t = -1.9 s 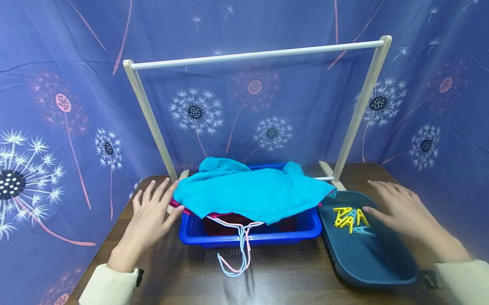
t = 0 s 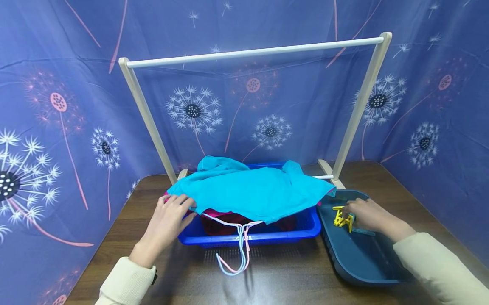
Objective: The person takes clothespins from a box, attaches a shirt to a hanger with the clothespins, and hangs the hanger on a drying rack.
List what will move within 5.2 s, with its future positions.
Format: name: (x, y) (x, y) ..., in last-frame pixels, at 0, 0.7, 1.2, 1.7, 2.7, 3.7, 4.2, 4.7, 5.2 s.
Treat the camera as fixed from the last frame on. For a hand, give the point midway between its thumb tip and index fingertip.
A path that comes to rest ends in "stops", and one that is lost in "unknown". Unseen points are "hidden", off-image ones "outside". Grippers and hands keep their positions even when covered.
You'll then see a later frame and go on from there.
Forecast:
turquoise T-shirt on a light blue hanger: (249, 191) (249, 185) (250, 181) stops
yellow clothespin: (348, 222) (348, 222) (344, 223) (344, 222) (345, 208) (341, 176) (320, 165) (300, 163) (292, 162)
left hand: (197, 213) (196, 201) (196, 191) (197, 184) (198, 181) (199, 177) stops
right hand: (354, 227) (351, 229) (352, 228) (347, 229) (351, 210) (351, 176) (331, 164) (310, 163) (300, 162)

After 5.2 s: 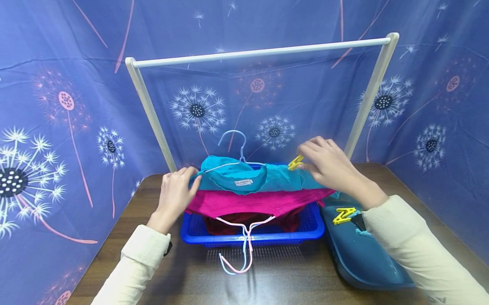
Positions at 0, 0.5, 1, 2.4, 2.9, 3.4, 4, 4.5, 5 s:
left hand: (203, 176) (203, 176) (203, 176) (197, 177) (191, 179) stops
right hand: (304, 163) (302, 162) (300, 166) (317, 166) (342, 174) (353, 192) (350, 211) (346, 220) (347, 222)

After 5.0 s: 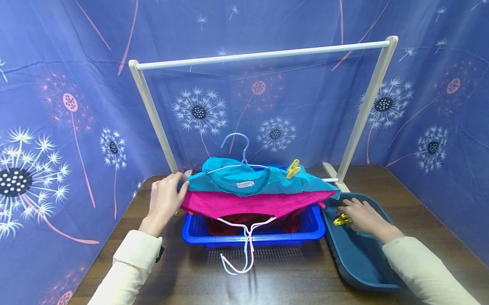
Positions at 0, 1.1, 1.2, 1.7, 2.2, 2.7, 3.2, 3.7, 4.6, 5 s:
yellow clothespin: (341, 221) (339, 223) (339, 223) (342, 221) (347, 217) (349, 210) (355, 197) (351, 187) (319, 189) (300, 194)
right hand: (348, 224) (351, 227) (351, 228) (353, 224) (354, 220) (359, 213) (365, 200) (362, 190) (329, 192) (310, 198)

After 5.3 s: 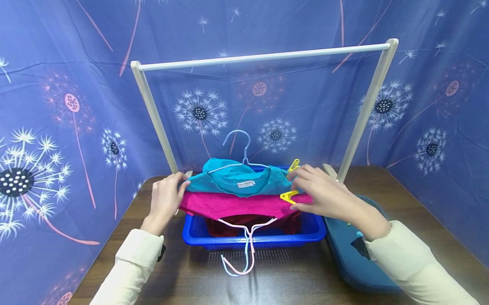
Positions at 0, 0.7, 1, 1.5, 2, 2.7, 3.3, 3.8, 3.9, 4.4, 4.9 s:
turquoise T-shirt on a light blue hanger: (256, 180) (252, 180) (245, 180) (254, 181) (254, 180) stops
yellow clothespin: (289, 197) (259, 194) (248, 191) (229, 181) (211, 173) hidden hidden hidden hidden hidden hidden
right hand: (298, 202) (265, 201) (253, 194) (236, 185) (217, 174) (200, 166) (196, 165) (193, 171) stops

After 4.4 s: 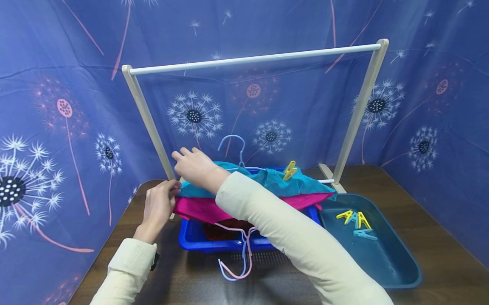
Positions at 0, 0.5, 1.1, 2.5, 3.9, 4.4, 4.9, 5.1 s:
turquoise T-shirt on a light blue hanger: (253, 180) (253, 181) (252, 180) (247, 182) (246, 182) (247, 182) (246, 176) (248, 172)
yellow clothespin: (290, 170) (290, 170) (290, 170) (290, 170) (290, 170) (288, 169) (292, 160) (294, 155)
yellow clothespin: hidden hidden hidden (196, 174) (196, 174) (196, 174) (197, 165) (197, 160)
left hand: (181, 189) (181, 189) (182, 188) (184, 187) (184, 187) (183, 187) (184, 178) (185, 173)
right hand: (186, 175) (188, 177) (190, 174) (246, 176) (307, 177) (306, 179) (312, 170) (315, 164)

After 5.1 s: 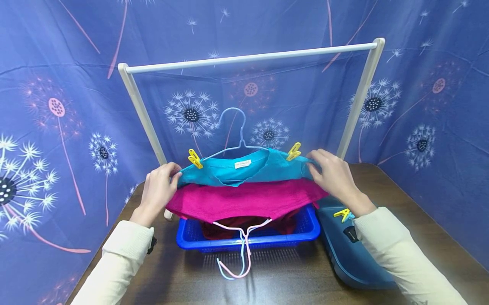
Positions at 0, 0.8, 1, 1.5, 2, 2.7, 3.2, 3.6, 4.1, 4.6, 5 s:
turquoise T-shirt on a light blue hanger: (246, 170) (252, 152) (257, 146) (266, 140) (272, 137) (274, 143) stops
yellow clothespin: (293, 152) (304, 114) (311, 106) (324, 95) (331, 91) (331, 99) (328, 103) (328, 107) stops
yellow clothespin: (195, 158) (200, 116) (205, 105) (216, 89) (225, 87) (228, 98) (231, 105) (237, 100) stops
left hand: (182, 172) (184, 130) (189, 119) (199, 103) (208, 99) (210, 113) (207, 128) (204, 139) (199, 151) (195, 168) (189, 182)
right hand: (314, 162) (325, 126) (331, 118) (344, 108) (353, 104) (353, 110) (351, 114) (348, 118) (350, 121) (362, 131) (362, 152)

